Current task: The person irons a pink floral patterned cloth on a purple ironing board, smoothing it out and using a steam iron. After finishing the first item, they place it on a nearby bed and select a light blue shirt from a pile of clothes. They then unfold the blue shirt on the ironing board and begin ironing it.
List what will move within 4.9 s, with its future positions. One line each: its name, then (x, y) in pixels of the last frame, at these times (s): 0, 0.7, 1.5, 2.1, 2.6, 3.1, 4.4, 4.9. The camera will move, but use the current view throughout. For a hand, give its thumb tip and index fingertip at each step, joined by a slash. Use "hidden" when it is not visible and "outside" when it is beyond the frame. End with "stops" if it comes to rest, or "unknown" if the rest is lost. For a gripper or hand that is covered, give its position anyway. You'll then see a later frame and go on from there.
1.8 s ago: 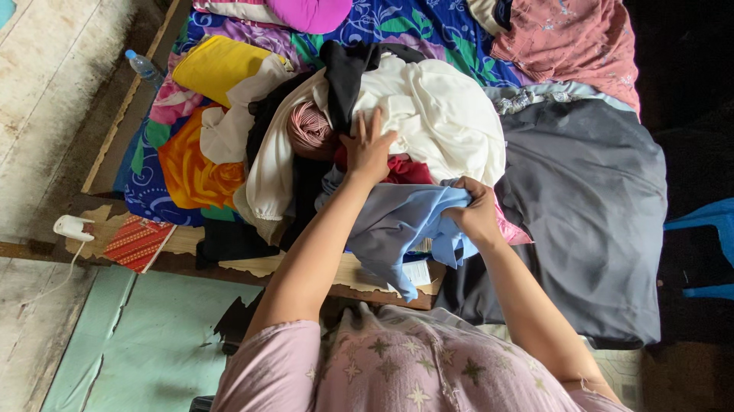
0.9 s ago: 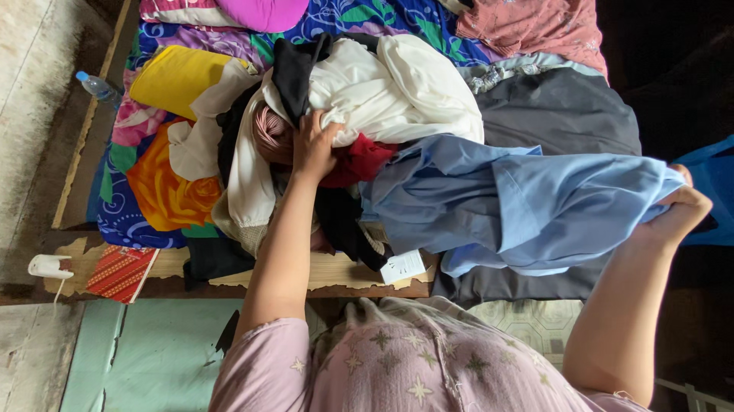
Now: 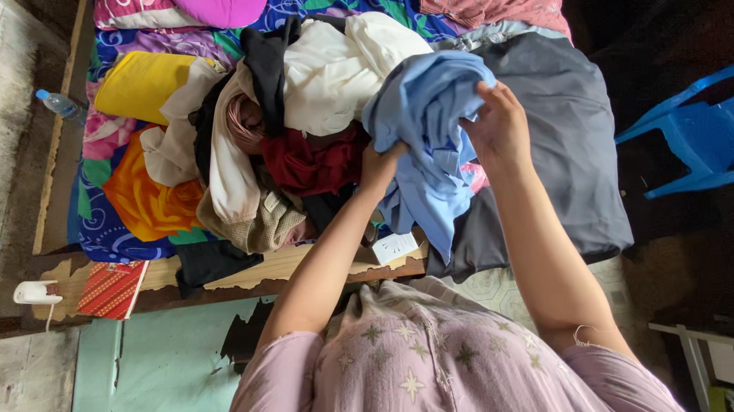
light blue shirt: (427, 137) (432, 222) (637, 334) outside outside outside outside outside
left hand: (405, 144)/(392, 129) (411, 186)/(434, 186) (615, 293)/(636, 302) outside outside outside outside outside
right hand: (488, 88)/(480, 75) (463, 196)/(493, 144) outside outside outside outside outside outside

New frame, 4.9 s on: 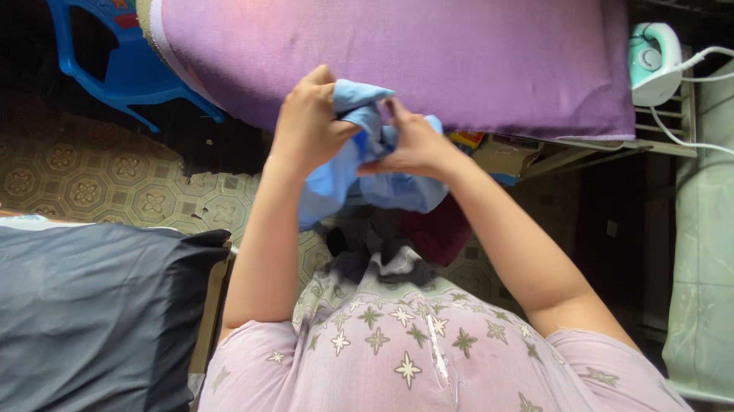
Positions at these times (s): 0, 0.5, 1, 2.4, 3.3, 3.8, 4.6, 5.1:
light blue shirt: (361, 154) (367, 114) (404, 93) outside outside outside outside outside
left hand: (362, 116)/(347, 107) (345, 211)/(296, 136) (317, 141)/(327, 135) outside outside (480, 46)/outside outside (419, 35)/(424, 21)
right hand: (367, 175)/(385, 100) (403, 35)/(387, 24) outside outside (500, 15)/outside outside outside (532, 76)/(528, 58)

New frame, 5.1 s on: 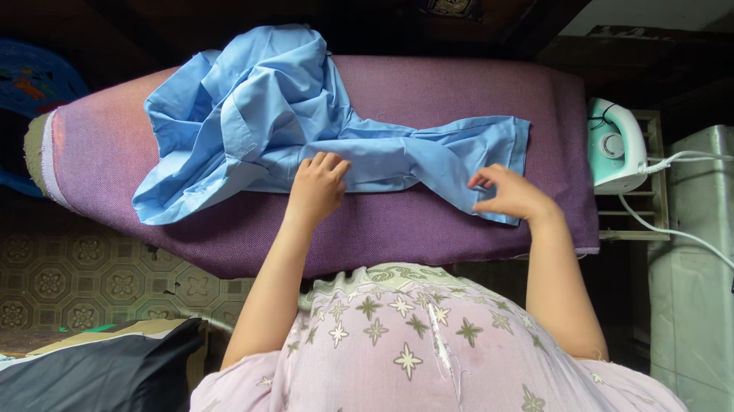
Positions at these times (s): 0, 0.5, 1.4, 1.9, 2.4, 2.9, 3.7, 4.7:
light blue shirt: (298, 132) (297, 134) (295, 11) (316, 55) (350, 11) outside (307, 123) (307, 132)
left hand: (344, 183)/(347, 168) (341, 168)/(336, 166) unknown
right hand: (477, 210)/(472, 186) (513, 173)/(504, 161) (556, 33)/outside (572, 61)/(578, 49) outside outside (509, 143)/(513, 125) (420, 207)/(412, 196)

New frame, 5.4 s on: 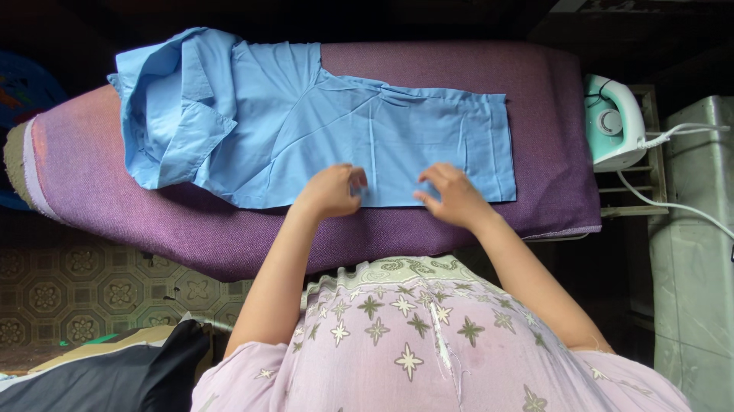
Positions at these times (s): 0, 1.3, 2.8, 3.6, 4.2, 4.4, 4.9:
white and teal iron: (612, 122) (612, 122) (612, 122) (644, 106) (490, 167) (482, 156) (474, 132)
left hand: (351, 197)/(360, 187) (372, 132)/(356, 89) (445, 156)/(429, 109) (464, 152)/(459, 120) (425, 142)/(420, 107) stops
right hand: (420, 194)/(426, 184) (487, 96)/(494, 92) (584, 120)/(619, 93) (649, 88)/(663, 95) (490, 146)/(517, 147) (482, 132)/(507, 134) (475, 102)/(500, 111)

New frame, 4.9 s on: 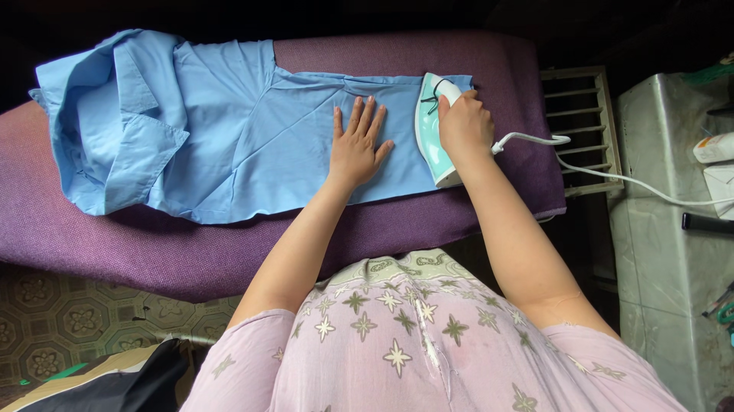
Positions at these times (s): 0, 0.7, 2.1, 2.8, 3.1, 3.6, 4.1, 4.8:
white and teal iron: (443, 128) (453, 190) (440, 110) (449, 173) (450, 191) (444, 139) (445, 107) (448, 174)
right hand: (442, 98)/(467, 106) (449, 164)/(477, 171) (440, 88)/(461, 83) (448, 155)/(468, 153) (450, 174)/(469, 174) (447, 123)/(465, 121) (444, 88)/(459, 87) (460, 160)/(470, 155)

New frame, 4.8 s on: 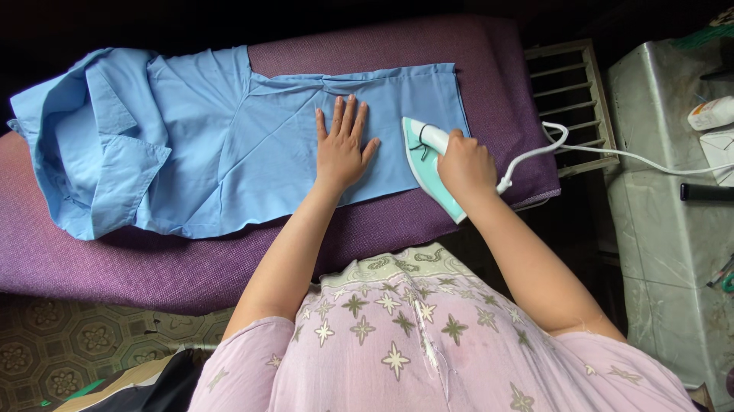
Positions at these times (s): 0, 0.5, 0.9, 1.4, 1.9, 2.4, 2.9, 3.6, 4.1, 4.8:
white and teal iron: (435, 167) (447, 105) (452, 158) (410, 168) (403, 105) (438, 110) (458, 147) (389, 174) (340, 125) (336, 137)
right hand: (446, 152)/(455, 145) (466, 86)/(467, 81) (462, 143)/(469, 137) (421, 156)/(429, 149) (419, 86)/(422, 78) (456, 88)/(459, 83) (471, 132)/(474, 122) (392, 165)/(393, 158) (346, 105)/(344, 97) (310, 108)/(344, 110)

